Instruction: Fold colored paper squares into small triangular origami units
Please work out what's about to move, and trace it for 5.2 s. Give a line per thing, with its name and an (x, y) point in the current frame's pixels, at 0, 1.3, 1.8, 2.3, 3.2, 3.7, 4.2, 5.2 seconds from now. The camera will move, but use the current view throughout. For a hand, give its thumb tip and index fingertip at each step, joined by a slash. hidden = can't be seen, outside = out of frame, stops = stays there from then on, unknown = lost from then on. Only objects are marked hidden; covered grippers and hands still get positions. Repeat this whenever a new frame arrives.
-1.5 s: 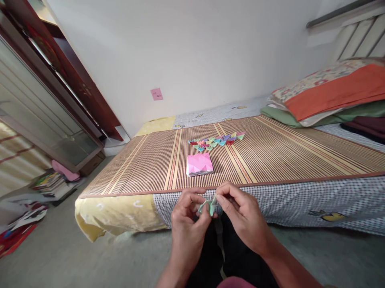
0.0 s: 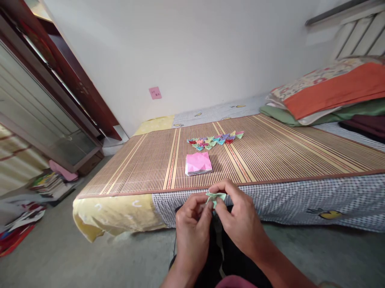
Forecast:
light green folded origami paper: (215, 198) (207, 199) (206, 197) (208, 192) (214, 224) (208, 210) (207, 206) (204, 204)
left hand: (214, 201)/(216, 197) (206, 200)/(209, 199) (205, 200)/(211, 202) unknown
right hand: (219, 197)/(212, 196) (214, 195)/(210, 200) (212, 191)/(209, 194) (214, 191)/(217, 200) (210, 216)/(216, 221) (214, 202)/(212, 208) (218, 196)/(220, 206) (217, 205)/(211, 213)

